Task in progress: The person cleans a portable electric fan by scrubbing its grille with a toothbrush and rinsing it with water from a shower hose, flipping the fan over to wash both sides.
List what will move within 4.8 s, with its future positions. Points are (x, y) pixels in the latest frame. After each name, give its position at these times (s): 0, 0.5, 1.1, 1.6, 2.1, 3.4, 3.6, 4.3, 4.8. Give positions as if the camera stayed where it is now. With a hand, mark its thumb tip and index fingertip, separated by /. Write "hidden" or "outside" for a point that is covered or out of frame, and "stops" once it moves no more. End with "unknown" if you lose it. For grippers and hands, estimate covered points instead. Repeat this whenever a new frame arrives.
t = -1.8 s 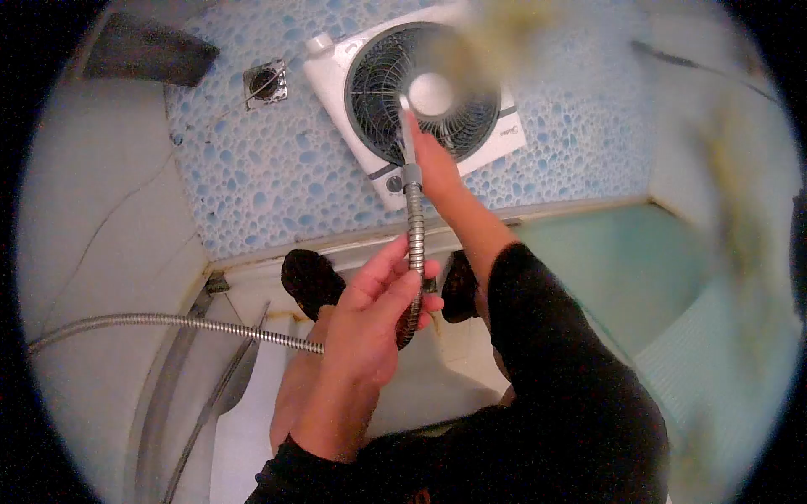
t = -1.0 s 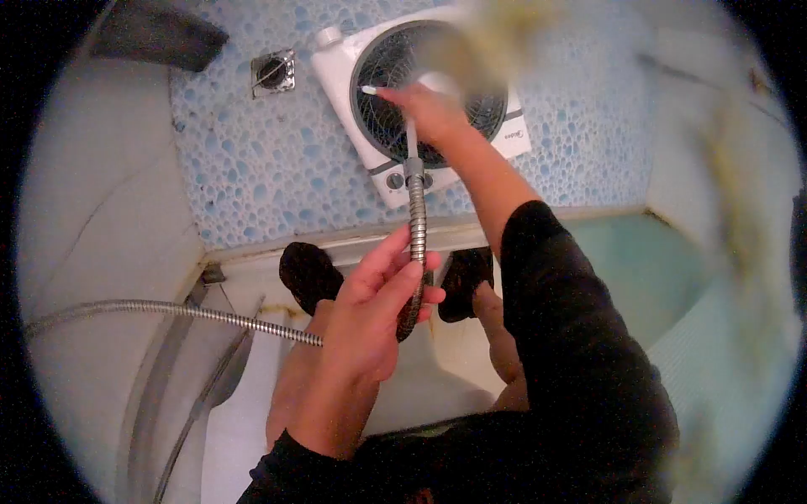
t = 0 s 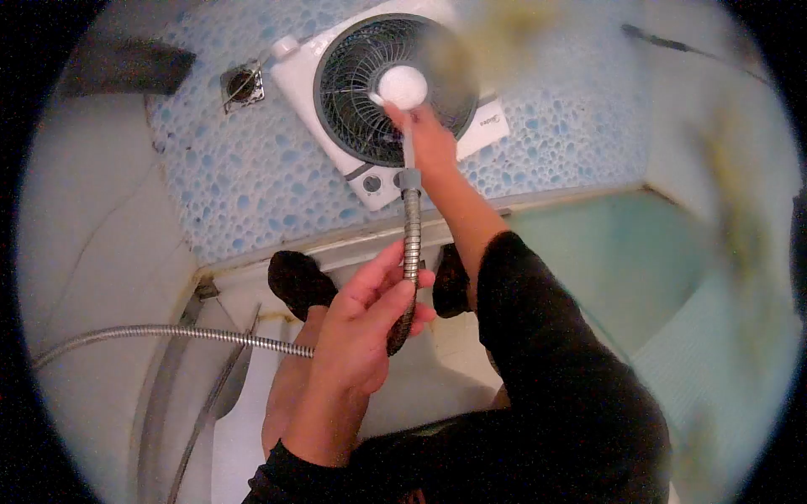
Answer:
white electric box fan: (391, 96) (391, 96) (391, 96) (391, 96) (391, 96) (391, 96) (389, 102) (471, 130) (502, 176)
white toothbrush: (393, 111) (403, 127) (471, 190) (526, 267) (467, 270) (526, 278) (525, 277) (569, 208) (573, 192)
metal shower hose: (252, 341) (277, 340) (203, 391) (132, 382) (167, 416) (137, 54) stops
left hand: (408, 282)/(402, 244) (423, 279)/(417, 244) (444, 260)/(434, 217) unknown
right hand: (404, 132)/(393, 111) (414, 149)/(402, 121) (456, 173)/(439, 167) (512, 291)/(503, 259) (456, 296)/(462, 254) (520, 268)/(516, 232) (521, 270)/(518, 233) (577, 189)/(575, 162) (581, 174)/(582, 141)

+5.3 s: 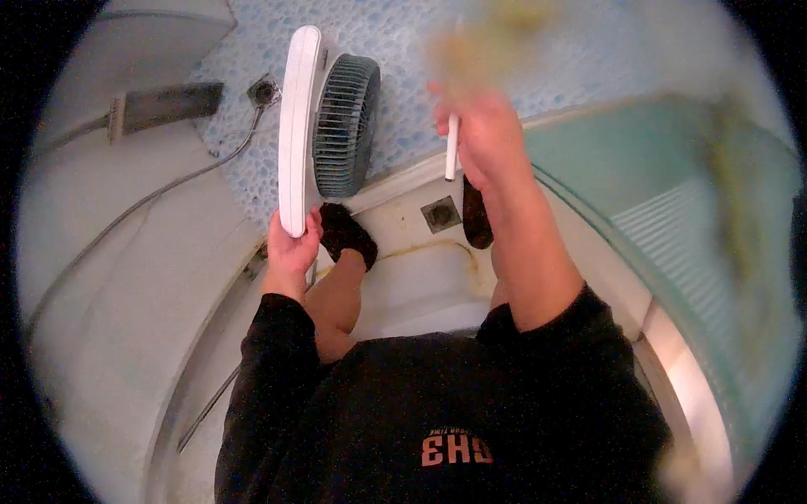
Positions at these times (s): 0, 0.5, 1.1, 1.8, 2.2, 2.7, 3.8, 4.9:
white electric box fan: (325, 126) (323, 116) (360, 65) (359, 88) stops
white toothbrush: (454, 116) (457, 107) (453, 107) (442, 114) (421, 120) (391, 136) (397, 179) (402, 186)
metal shower hose: (144, 202) (144, 202) (144, 202) (144, 202) (144, 202) (133, 229) (199, 294) (216, 270)
white power cord with plug: hidden hidden hidden hidden hidden hidden (301, 236) (243, 241)
left hand: (284, 204)/(304, 200) (308, 168)/(282, 129) (333, 106)/(321, 86) (317, 127)/(320, 122) (303, 133)/(305, 136) (219, 205)/(227, 203) (274, 275)/(271, 257) (232, 272)/(242, 263)
right hand: (449, 94)/(450, 60) (451, 82)/(454, 46) (445, 90)/(451, 58) (434, 124)/(436, 90) (414, 128)/(419, 98) (381, 141)/(380, 106) (370, 163)/(379, 132) (369, 173)/(397, 131)

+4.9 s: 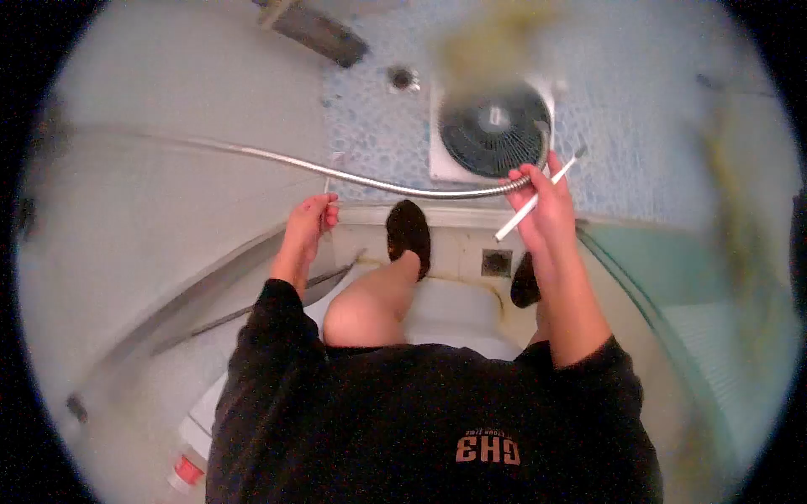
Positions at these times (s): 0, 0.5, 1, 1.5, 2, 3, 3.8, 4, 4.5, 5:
white toothbrush: (540, 195) (538, 256) (530, 271) (548, 263) (538, 261) (540, 215) (563, 208) (565, 219) (539, 174) (528, 163)
metal shower hose: (334, 174) (236, 217) (211, 239) (217, 208) (203, 216) (233, 192) (242, 141) (263, 146) (274, 79) (336, 62)
white power cord with plug: (329, 183) (201, 185) (133, 110) (124, 105) (125, 108) (80, 119) (225, 93) stops
left hand: (322, 195)/(332, 195) (98, 318)/(98, 293) unknown
right hand: (531, 171)/(548, 157) (530, 239)/(556, 207) (519, 258)/(560, 219) (549, 240)/(590, 207) (535, 238)/(576, 198) (530, 190)/(561, 163) (552, 182)/(574, 156) (552, 184)/(574, 157) (527, 149)/(549, 134) (516, 134)/(512, 126)

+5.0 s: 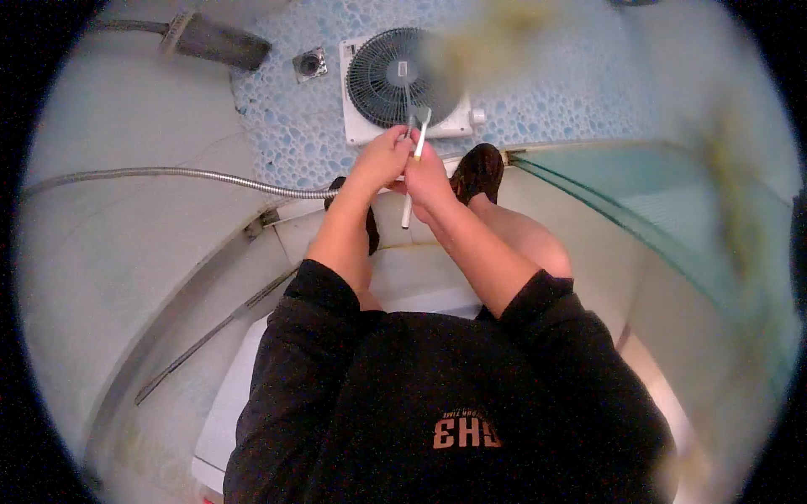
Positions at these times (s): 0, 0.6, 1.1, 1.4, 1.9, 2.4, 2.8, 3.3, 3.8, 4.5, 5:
white toothbrush: (415, 166) (410, 110) (402, 83) (387, 81) (405, 68) (391, 60) (380, 54) (382, 52) (395, 53) (395, 66) (396, 68)
metal shower hose: (227, 178) (235, 170) (253, 164) (247, 162) (256, 163) (261, 159) (257, 157) (257, 163) (262, 165) (272, 172) (271, 166)
left hand: (409, 142)/(406, 132) (366, 128)/(365, 113) (369, 122)/(369, 108) (361, 122)/(360, 107) (360, 124)/(361, 108) (364, 120)/(364, 105) (355, 116)/(354, 104) (350, 122)/(349, 108) (354, 123)/(353, 111) (363, 134)/(363, 120) (361, 129)/(362, 116)
right hand: (398, 146)/(395, 137) (401, 123)/(405, 102) (407, 102)/(403, 76) (370, 80)/(384, 73) (390, 57)/(392, 48) (399, 54)/(394, 42) (389, 59)/(379, 48) (388, 58)/(378, 48) (396, 59)/(394, 55) (396, 73)/(391, 67) (402, 79)/(394, 72)

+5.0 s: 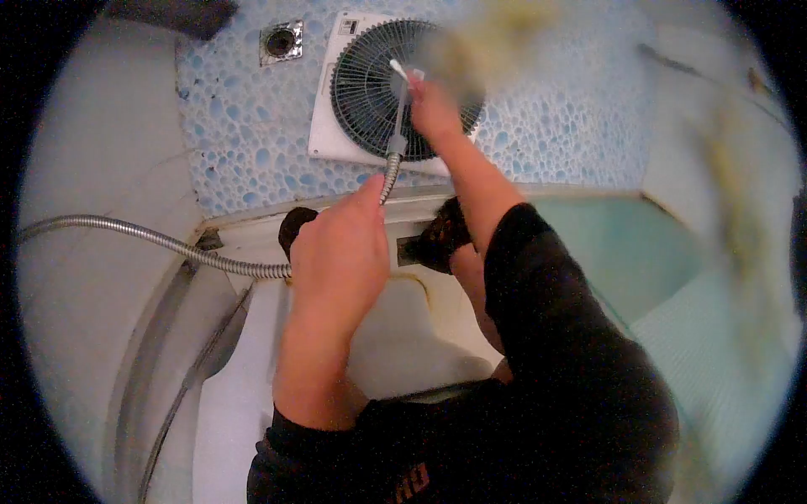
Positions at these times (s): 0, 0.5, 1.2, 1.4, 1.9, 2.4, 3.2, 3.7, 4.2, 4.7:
white toothbrush: (409, 79) (411, 147) (408, 125) (409, 142) (406, 153) (466, 117) (451, 92) (455, 139) (466, 191) (510, 230)
metal shower hose: (224, 263) (221, 266) (223, 262) (227, 269) (232, 257) (246, 250) (254, 257) (248, 268) (210, 239) (126, 113)
left hand: (377, 212)/(375, 182) (375, 218)/(370, 189) (382, 229)/(381, 200) (378, 232)/(384, 208) (390, 220)/(393, 190) (408, 212)/(408, 181) (413, 219)/(413, 191) (406, 244)/(410, 219) (424, 248)/(414, 227) unknown
right hand: (413, 98)/(404, 84) (419, 165)/(408, 147) (408, 142)/(408, 120) (413, 159)/(409, 133) (416, 176)/(409, 151) (460, 126)/(470, 102) (452, 110)/(452, 87) (451, 160)/(462, 134) (447, 190)/(443, 176) (534, 192)/(520, 180)

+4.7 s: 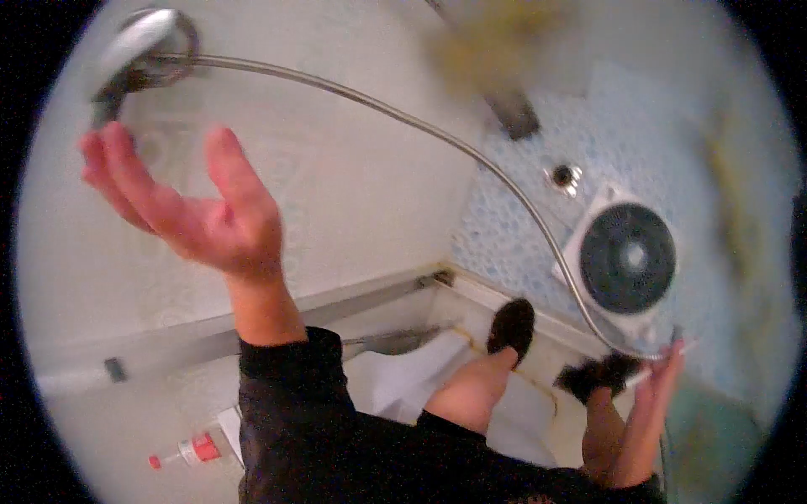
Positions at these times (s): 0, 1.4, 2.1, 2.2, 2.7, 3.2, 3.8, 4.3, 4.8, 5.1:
white toothbrush: (658, 363) (683, 343) (682, 373) (672, 395) (660, 425) (657, 442) (658, 434) (647, 438) (640, 436) (662, 414)
metal shower hose: (479, 156) (559, 269) (618, 347) (608, 359) (595, 404) (601, 427) (595, 400) (587, 367) (594, 377) (607, 268)
white power cord with plug: hidden (551, 230) (420, 342) (408, 393) (380, 502) (441, 447) (434, 455) hidden hidden hidden
left hand: (225, 120)/(133, 110) (554, 245)/(548, 242) (440, 368)/(438, 357) (421, 421)/(417, 411) outside (412, 475)/(423, 467) (434, 482)/(422, 472) (444, 476)/(453, 467) outside/(614, 495) (717, 200)/(626, 93)
right hand: (680, 341)/(675, 335) (700, 330)/(688, 320) (698, 358)/(698, 344) (687, 380)/(689, 365) (670, 413)/(670, 405) (665, 435)/(668, 424) (666, 425)/(668, 417) (655, 426)/(656, 417) (645, 429)/(647, 420) (667, 403)/(667, 397)

